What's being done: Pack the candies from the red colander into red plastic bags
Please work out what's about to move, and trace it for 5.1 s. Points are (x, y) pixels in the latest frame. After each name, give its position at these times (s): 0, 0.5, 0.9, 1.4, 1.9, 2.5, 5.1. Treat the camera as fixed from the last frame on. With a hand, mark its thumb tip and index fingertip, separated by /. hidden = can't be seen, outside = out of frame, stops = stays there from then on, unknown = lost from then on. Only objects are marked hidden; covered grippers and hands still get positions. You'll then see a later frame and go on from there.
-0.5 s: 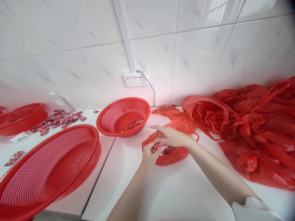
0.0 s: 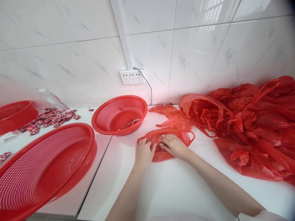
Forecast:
left hand: (154, 144)/(152, 146) (151, 143)/(146, 138) (156, 148)/(147, 137) (149, 143)/(148, 136) (131, 120)/(130, 118) (130, 128)/(129, 126) (133, 121)/(130, 118)
right hand: (162, 144)/(160, 142) (161, 148)/(158, 145) (166, 141)/(161, 135) (172, 136)/(171, 127) (170, 142)/(167, 141) (165, 160)/(162, 160) (166, 158)/(164, 158)

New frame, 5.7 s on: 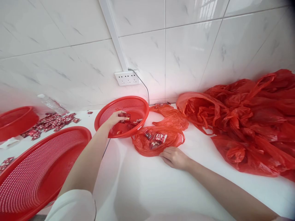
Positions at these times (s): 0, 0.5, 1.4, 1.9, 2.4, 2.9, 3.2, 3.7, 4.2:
red plastic bag: (157, 141) (157, 141) (157, 141) (157, 141) (157, 141) (164, 151) (163, 166) (164, 156) (169, 143)
red candy with yellow patch: (125, 117) (125, 117) (152, 129) (155, 143) (155, 143) hidden hidden hidden hidden
left hand: (129, 119)/(128, 115) (128, 116)/(127, 114) (153, 133)/(156, 125) (137, 140)/(131, 150) (132, 138)/(132, 143) (118, 128)/(121, 111) (174, 151)/(176, 146) (163, 128)/(171, 136) (165, 152)/(171, 148)
right hand: (163, 157)/(160, 158) (163, 157)/(161, 158) (163, 158)/(159, 157) (178, 140)/(175, 135) (183, 131)/(185, 137) (207, 105)/(200, 100) (171, 143)/(155, 145) (173, 130)/(168, 130) (172, 135)/(168, 135)

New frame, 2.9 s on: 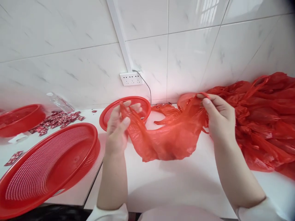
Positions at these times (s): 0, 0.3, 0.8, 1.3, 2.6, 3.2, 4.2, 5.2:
red plastic bag: (166, 140) (165, 153) (166, 146) (171, 136) (175, 125) (168, 144) (169, 138) (171, 135)
left hand: (128, 118)/(129, 104) (175, 141)/(177, 137) (166, 122)/(173, 129) (167, 144)/(172, 140) (150, 127)/(149, 129) (165, 122)/(158, 129) (158, 122)/(158, 125) (165, 134)/(165, 134)
right hand: (204, 101)/(198, 97) (172, 133)/(159, 134) (175, 124)/(170, 124) (174, 127)/(170, 127) (195, 107)/(195, 113) (183, 115)/(182, 118) (171, 134)/(168, 132) (166, 131)/(162, 127)

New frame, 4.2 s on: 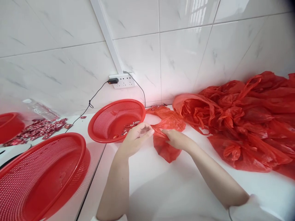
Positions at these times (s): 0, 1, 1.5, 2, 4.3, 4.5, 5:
red plastic bag: (166, 145) (169, 143) (165, 150) (161, 150) hidden hidden hidden
left hand: (154, 131)/(154, 133) (163, 143)/(162, 142) (117, 118)/(119, 115) (92, 108)/(92, 104) (152, 145)/(151, 137) (152, 145)/(151, 137) (150, 145)/(146, 134)
right hand: (168, 140)/(165, 137) (164, 139)/(159, 135) (166, 144)/(158, 143) (165, 150)/(157, 147) (260, 110)/(273, 103) (230, 111)/(230, 103) (160, 138)/(157, 136)

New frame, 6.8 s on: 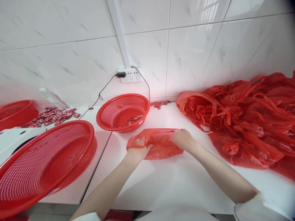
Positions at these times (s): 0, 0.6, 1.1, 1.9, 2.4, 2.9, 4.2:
small round red colander: (123, 112) (123, 112) (123, 112) (122, 112) (136, 106) (141, 106) (137, 107)
right hand: (177, 140)/(175, 143) (167, 141)/(166, 140) (163, 136)/(162, 135) (164, 137)/(161, 130) (166, 131)/(163, 126) (139, 131)/(138, 121) (156, 138)/(157, 138)

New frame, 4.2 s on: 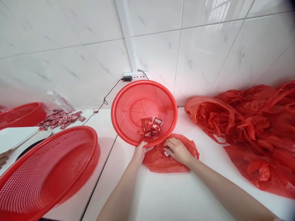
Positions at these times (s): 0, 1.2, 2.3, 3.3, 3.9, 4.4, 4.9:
small round red colander: (144, 113) (162, 114) (150, 114) (153, 113) (154, 113) (152, 113) (180, 110)
red candy with white label: (167, 152) (176, 157) stops
dark red wrapped candy: hidden hidden hidden (171, 134) (180, 130) (174, 149) (174, 149)
left hand: (148, 142)/(150, 138) (120, 116)/(106, 106) (149, 143)/(149, 140) (151, 143)/(151, 138) (151, 143)/(151, 138) (151, 142)/(150, 137) (162, 151)/(158, 141)
right hand: (165, 148)/(165, 148) (180, 133)/(177, 133) (179, 125)/(187, 114) (171, 134)/(163, 133) (175, 131)/(172, 127) (174, 139)/(169, 141) (162, 141)/(157, 135)

